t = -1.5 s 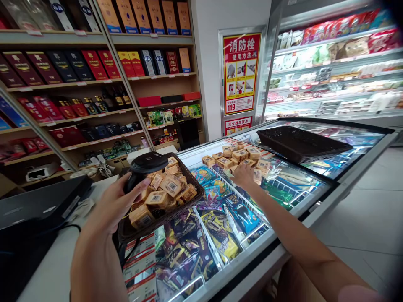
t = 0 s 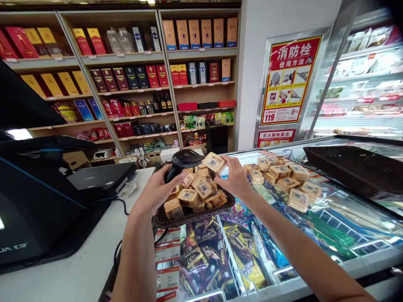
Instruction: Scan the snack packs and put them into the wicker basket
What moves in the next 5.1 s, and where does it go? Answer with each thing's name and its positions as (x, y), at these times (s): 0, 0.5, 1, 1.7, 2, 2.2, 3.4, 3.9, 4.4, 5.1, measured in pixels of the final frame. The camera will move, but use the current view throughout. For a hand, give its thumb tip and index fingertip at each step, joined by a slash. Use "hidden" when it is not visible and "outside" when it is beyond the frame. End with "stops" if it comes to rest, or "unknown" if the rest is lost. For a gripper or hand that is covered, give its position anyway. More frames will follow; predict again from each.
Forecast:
black handheld barcode scanner: (184, 161) (189, 162) (178, 160) (188, 162) (188, 161) (189, 162) (191, 163) (173, 160) (183, 159) (185, 160)
small tan snack pack: (213, 162) (211, 160) (198, 164) hidden hidden hidden hidden hidden hidden hidden
small tan snack pack: (256, 176) (256, 176) (256, 176) (255, 173) (240, 166) (231, 159) (219, 165) (195, 160) hidden hidden
small tan snack pack: (298, 200) (298, 200) (298, 200) (298, 200) (298, 200) (298, 200) (298, 200) (298, 200) (298, 200) (289, 191)
left hand: (189, 174)/(184, 174) (194, 175)/(188, 178) (184, 173)/(178, 176) (194, 177)/(185, 177) (193, 174)/(185, 178) (193, 175)/(187, 177) (194, 177)/(186, 181) (178, 170)/(170, 179) (190, 174)/(180, 178) (191, 176)/(181, 178)
right hand: (220, 174)/(221, 158) (214, 174)/(213, 159) (199, 167)/(203, 160) (250, 176)/(260, 172) (238, 173)/(245, 164) (233, 169)/(233, 156) (222, 174)/(224, 162) (191, 164)/(198, 160) (237, 176)/(239, 169) (281, 193)/(294, 193)

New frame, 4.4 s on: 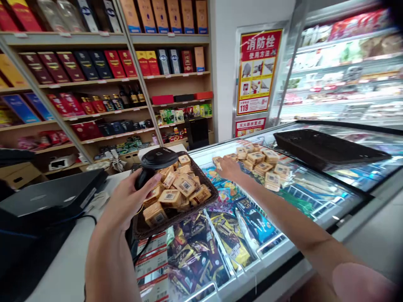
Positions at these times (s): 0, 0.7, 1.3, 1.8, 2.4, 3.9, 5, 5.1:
black handheld barcode scanner: (156, 161) (158, 162) (165, 165) (164, 164) (151, 161) (166, 162) (155, 160) (153, 161)
small tan snack pack: (273, 181) (265, 177) (211, 167) (191, 164) (183, 162) hidden hidden hidden
small tan snack pack: (218, 162) (218, 162) (218, 162) (218, 162) (218, 162) (201, 151) (193, 165) (185, 162)
left hand: (165, 178)/(155, 183) (166, 179)/(156, 183) (170, 180)/(165, 182) (169, 177)/(166, 178) (158, 175)/(150, 183) (172, 176)/(166, 182) (161, 175)/(155, 183) (160, 175)/(154, 183)
right hand: (218, 169)/(219, 162) (258, 179)/(269, 177) (213, 174)/(216, 161) (195, 171)/(195, 160) (185, 167)/(190, 157) (202, 158)/(204, 145) (190, 169)/(195, 160) (184, 166)/(190, 159)

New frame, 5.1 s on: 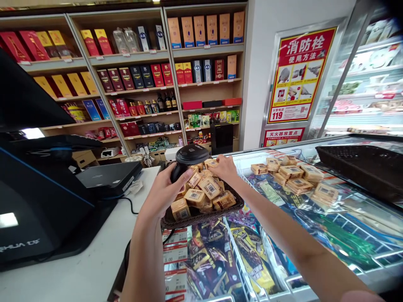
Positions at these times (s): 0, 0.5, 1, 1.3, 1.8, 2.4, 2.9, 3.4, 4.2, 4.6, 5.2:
black handheld barcode scanner: (190, 157) (189, 156) (195, 158) (196, 158) (194, 158) (193, 156) (186, 156) (196, 156) (196, 158) (206, 165) (205, 164)
small tan snack pack: (259, 169) (259, 169) (244, 175) (246, 176) (237, 154) (229, 159) (205, 167) hidden hidden hidden hidden
small tan snack pack: hidden hidden hidden hidden hidden hidden hidden (289, 167) (244, 160) (236, 169) (228, 170)
left hand: (195, 171)/(187, 177) (195, 170)/(185, 178) (199, 173)/(190, 179) (201, 175)/(194, 177) (199, 172)/(192, 176) (198, 171)/(188, 179) (192, 170)/(183, 179) (202, 170)/(191, 177) (201, 173)/(193, 177) (210, 180)/(205, 182) (208, 177)/(201, 181)
right hand: (210, 167)/(216, 161) (238, 167)/(244, 162) (236, 179)/(241, 173) (243, 178)/(249, 172) (227, 169)/(231, 156) (223, 173)/(226, 160) (212, 170)/(210, 170) (278, 168)/(288, 163) (241, 170)/(241, 157) (233, 182)/(227, 160) (223, 170)/(224, 167)

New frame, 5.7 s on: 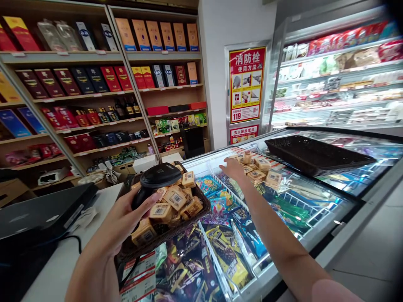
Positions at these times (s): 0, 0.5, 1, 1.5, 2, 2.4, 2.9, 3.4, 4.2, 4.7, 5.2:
black handheld barcode scanner: (158, 179) (164, 179) (164, 186) (137, 187) (133, 187) (142, 181) (150, 183) (144, 183) (140, 181) (152, 178) (152, 179)
small tan snack pack: (243, 174) (245, 172) (203, 181) (183, 189) (178, 186) (189, 181) stops
small tan snack pack: (234, 164) (234, 164) (234, 164) (234, 164) (234, 164) (234, 161) (224, 165) (176, 177) (159, 230) (159, 226) (159, 226)
left hand: (162, 195)/(151, 205) (169, 194)/(161, 200) (166, 203)/(163, 206) (142, 203)/(141, 202) (137, 202)/(136, 204) (150, 200)/(140, 202) (153, 200)/(149, 195) (149, 199)/(146, 197) (149, 195)/(143, 199) (159, 197)/(146, 203) (159, 196)/(148, 201)
right hand: (221, 167)/(223, 163) (246, 186)/(245, 176) (212, 193)/(197, 168) (188, 202)/(181, 176) (174, 189)/(174, 184) (227, 166)/(235, 158) (222, 171)/(230, 159) (185, 185)/(179, 170) (173, 241)/(162, 219) (227, 162)/(231, 156) (232, 176)/(233, 168)

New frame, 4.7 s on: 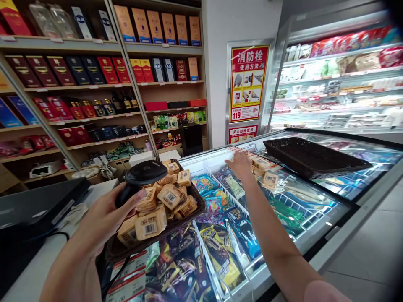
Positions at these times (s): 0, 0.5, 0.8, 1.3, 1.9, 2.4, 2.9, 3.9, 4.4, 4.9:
black handheld barcode scanner: (143, 176) (143, 178) (144, 178) (166, 186) (153, 181) (156, 181) (155, 181) (148, 179) (147, 181) (140, 182)
small tan snack pack: hidden (235, 168) (203, 178) (199, 181) (185, 188) (192, 188) stops
small tan snack pack: hidden hidden hidden hidden hidden hidden hidden (236, 159) (221, 155) (201, 159)
left hand: (150, 197)/(136, 203) (150, 196)/(138, 201) (148, 198)/(142, 202) (167, 206)/(166, 206) (152, 200)/(149, 204) (154, 201)/(152, 203) (154, 199)/(152, 201) (152, 199)/(148, 204) (146, 203)/(142, 207) (138, 202)/(136, 208)
right hand: (224, 161)/(228, 156) (228, 176)/(230, 168) (212, 187)/(202, 169) (210, 190)/(198, 173) (190, 191)/(189, 182) (197, 197)/(197, 185) (198, 200)/(194, 181) (237, 160)/(240, 153) (224, 159)/(226, 152) (208, 155)/(208, 153)

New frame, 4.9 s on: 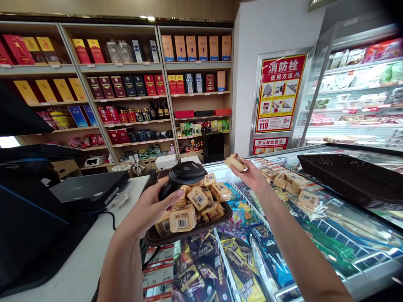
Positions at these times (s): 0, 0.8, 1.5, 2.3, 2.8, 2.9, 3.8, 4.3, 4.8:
black handheld barcode scanner: (185, 175) (188, 175) (184, 174) (185, 173) (157, 183) (155, 184) (146, 175) (159, 173) (175, 170)
small tan snack pack: (236, 163) (215, 173) (205, 184) (210, 181) hidden hidden hidden hidden hidden
small tan snack pack: hidden (263, 179) (263, 179) (262, 177) (197, 174) (185, 182) (171, 181) hidden hidden
left hand: (185, 192)/(179, 197) (191, 190)/(187, 190) (187, 188)/(184, 187) (189, 187)/(179, 192) (160, 196)/(156, 198) (157, 198)/(154, 199) (149, 189)/(144, 195) (165, 189)/(157, 193) (181, 192)/(171, 190)
right hand: (239, 161)/(239, 159) (216, 182)/(215, 166) (208, 180)/(209, 180) (257, 178)/(267, 175) (201, 183)/(207, 168) (190, 189)/(194, 173) (173, 184)/(182, 174) (198, 181)/(202, 177) (297, 195)/(318, 191)

